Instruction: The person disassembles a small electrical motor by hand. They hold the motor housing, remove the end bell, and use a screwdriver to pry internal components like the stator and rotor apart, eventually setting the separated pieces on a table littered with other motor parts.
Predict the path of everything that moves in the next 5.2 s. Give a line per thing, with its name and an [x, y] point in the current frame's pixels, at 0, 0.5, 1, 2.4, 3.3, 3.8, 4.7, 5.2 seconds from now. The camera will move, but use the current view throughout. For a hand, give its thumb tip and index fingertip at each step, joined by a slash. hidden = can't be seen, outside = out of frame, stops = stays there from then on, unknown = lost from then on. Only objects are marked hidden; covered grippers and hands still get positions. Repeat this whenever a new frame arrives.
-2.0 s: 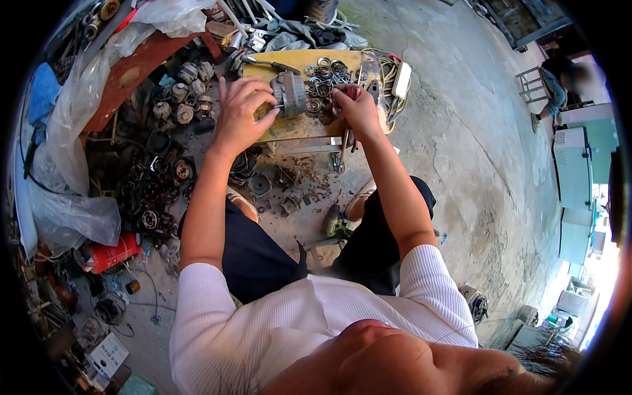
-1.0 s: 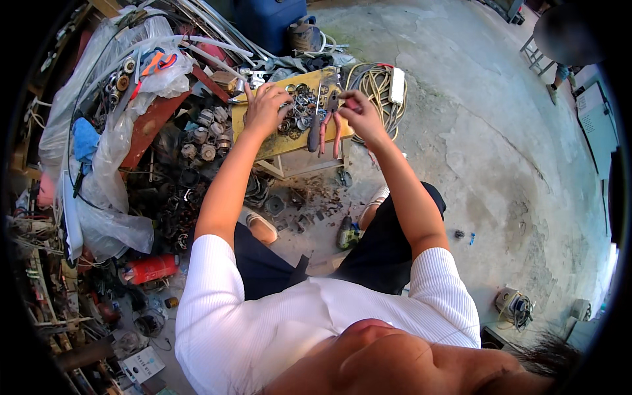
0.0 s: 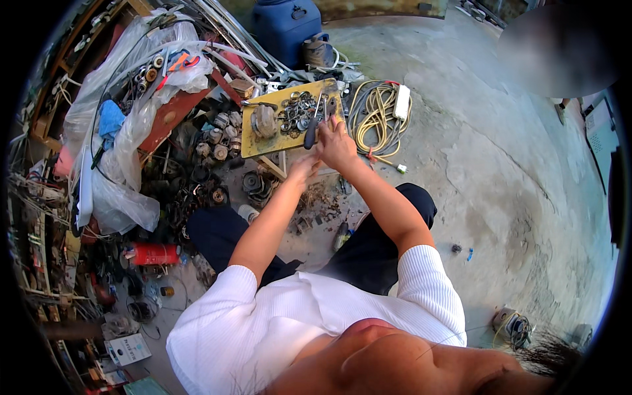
left hand: [317, 152]/[321, 154] [325, 154]/[329, 157] [295, 174]/[295, 174] [310, 241]/[308, 235] [312, 249]/[309, 245] [313, 251]/[309, 253] [310, 255]/[310, 246] [308, 254]/[310, 246]
right hand: [318, 142]/[322, 122] [327, 130]/[329, 114] [324, 131]/[327, 116] [323, 144]/[326, 133] [320, 150]/[324, 132] [324, 149]/[325, 130] [323, 153]/[324, 129] [322, 154]/[324, 130]

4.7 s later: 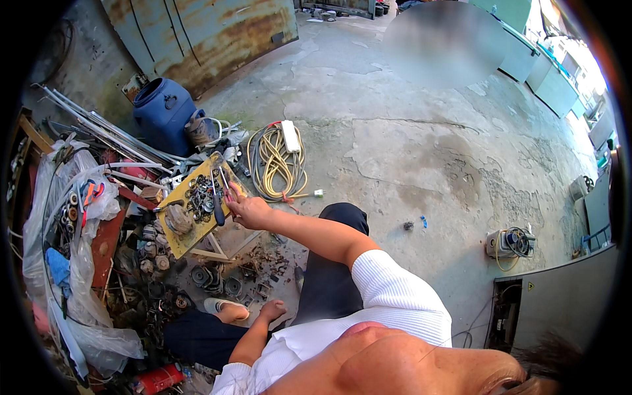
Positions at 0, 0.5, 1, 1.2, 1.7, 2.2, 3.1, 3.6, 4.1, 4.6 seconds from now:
left hand: [286, 311]/[282, 304] [284, 311]/[282, 304] [287, 313]/[284, 306] [288, 313]/[286, 305] [290, 315]/[289, 307] [290, 300]/[293, 289] [164, 222]/[154, 214] [189, 236]/[168, 214] stops
right hand: [239, 220]/[229, 200] [239, 222]/[230, 201] [239, 222]/[229, 200] [240, 220]/[230, 200] [237, 157]/[227, 169] [246, 133]/[223, 144] [208, 200]/[204, 187] [204, 224]/[184, 196] [203, 229]/[182, 200] [200, 230]/[182, 203]

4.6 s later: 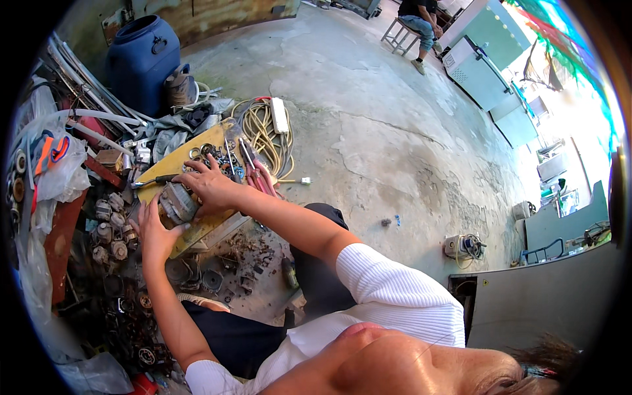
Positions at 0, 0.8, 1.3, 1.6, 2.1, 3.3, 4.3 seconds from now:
motor end bell with rotor: [187, 198] [195, 203] [204, 195] [207, 194] [209, 189] [211, 193] [223, 166]
stator with yellow windings: [179, 203] [186, 208] [195, 201] [198, 199] [199, 195] [199, 202] [165, 207]
silver motor end bell: [170, 209] [176, 214] [183, 208] [187, 205] [187, 202] [188, 211] [155, 220]
left hand: [182, 229]/[156, 194] [190, 232]/[163, 194] [202, 227]/[174, 189] [208, 221]/[180, 188] [206, 214]/[189, 188] [208, 219]/[189, 191] [159, 217]/[162, 199]
right hand: [200, 218]/[176, 179] [211, 225]/[184, 177] [217, 225]/[193, 172] [219, 222]/[199, 171] [220, 219]/[202, 171] [221, 218]/[201, 174] [237, 164]/[221, 153]

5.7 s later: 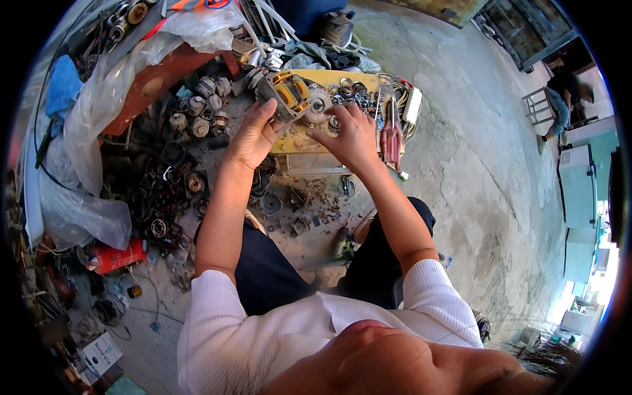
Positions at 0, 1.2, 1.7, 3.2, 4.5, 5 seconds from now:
stator with yellow windings: [288, 95] [349, 153] [354, 161] [345, 170] [353, 168] [354, 171]
silver motor end bell: [271, 103] [334, 153] [340, 162] [331, 167] [336, 170] [335, 172]
left hand: [269, 101]/[279, 87] [339, 187]/[333, 130] [342, 194]/[340, 141] [336, 198]/[335, 146] [338, 199]/[334, 145] [330, 198]/[335, 146]
right hand: [313, 135]/[331, 114] [341, 180]/[351, 132] [348, 189]/[357, 141] [341, 199]/[356, 143] [345, 198]/[356, 146] [354, 199]/[358, 146]

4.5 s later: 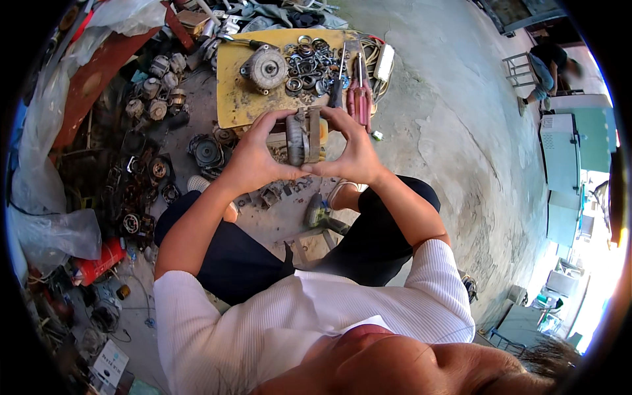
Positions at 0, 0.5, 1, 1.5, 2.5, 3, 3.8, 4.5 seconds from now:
stator with yellow windings: [315, 135] [316, 139] [318, 144] [331, 139] [334, 132] [321, 143] [324, 145] [353, 165]
silver motor end bell: [295, 139] [294, 141] [281, 143] [281, 139] [288, 144] [282, 146] [285, 145] [319, 163]
left hand: [301, 172]/[291, 111] [291, 171]/[292, 112] [279, 171]/[288, 122] [266, 143]/[280, 112] [284, 151]/[298, 121] [291, 178]/[294, 117] [285, 171]/[296, 114] [313, 188]/[328, 138]
right hand: [308, 170]/[317, 110] [319, 170]/[320, 110] [322, 175]/[315, 114] [343, 139]/[317, 117] [342, 130]/[319, 116] [317, 171]/[314, 121] [315, 177]/[317, 118] [346, 195]/[354, 140]

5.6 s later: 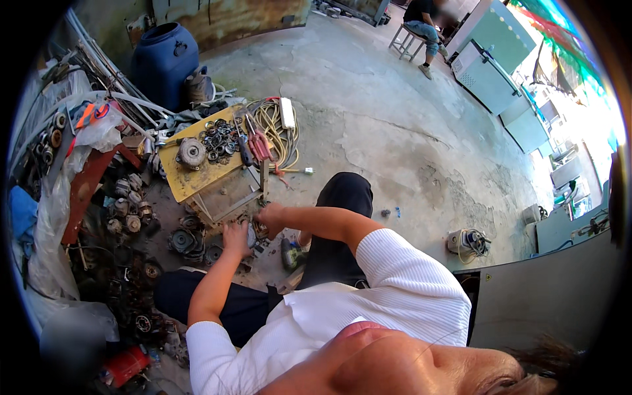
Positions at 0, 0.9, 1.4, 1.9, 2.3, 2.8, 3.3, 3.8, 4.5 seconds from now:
stator with yellow windings: [261, 226] [264, 251] [254, 238] [247, 213] [245, 206] [239, 205] [244, 208] [250, 206] [255, 192]
silver motor end bell: [249, 235] [251, 260] [240, 250] [230, 243] [231, 242] [235, 242] [244, 240] [249, 239] [282, 256]
left hand: [248, 251]/[243, 223] [247, 257]/[246, 248] [247, 267]/[229, 234] [226, 238]/[233, 233] [225, 237]/[232, 228] [222, 234]/[243, 228] [228, 230]/[250, 226] [227, 225]/[258, 224] [269, 240]/[281, 241]
right hand: [273, 238]/[260, 221] [279, 257]/[262, 246] [266, 250]/[251, 229] [248, 205]/[238, 209] [246, 213]/[238, 197] [246, 206]/[238, 194] [244, 215]/[237, 196] [244, 206]/[238, 204] [247, 191]/[246, 186]

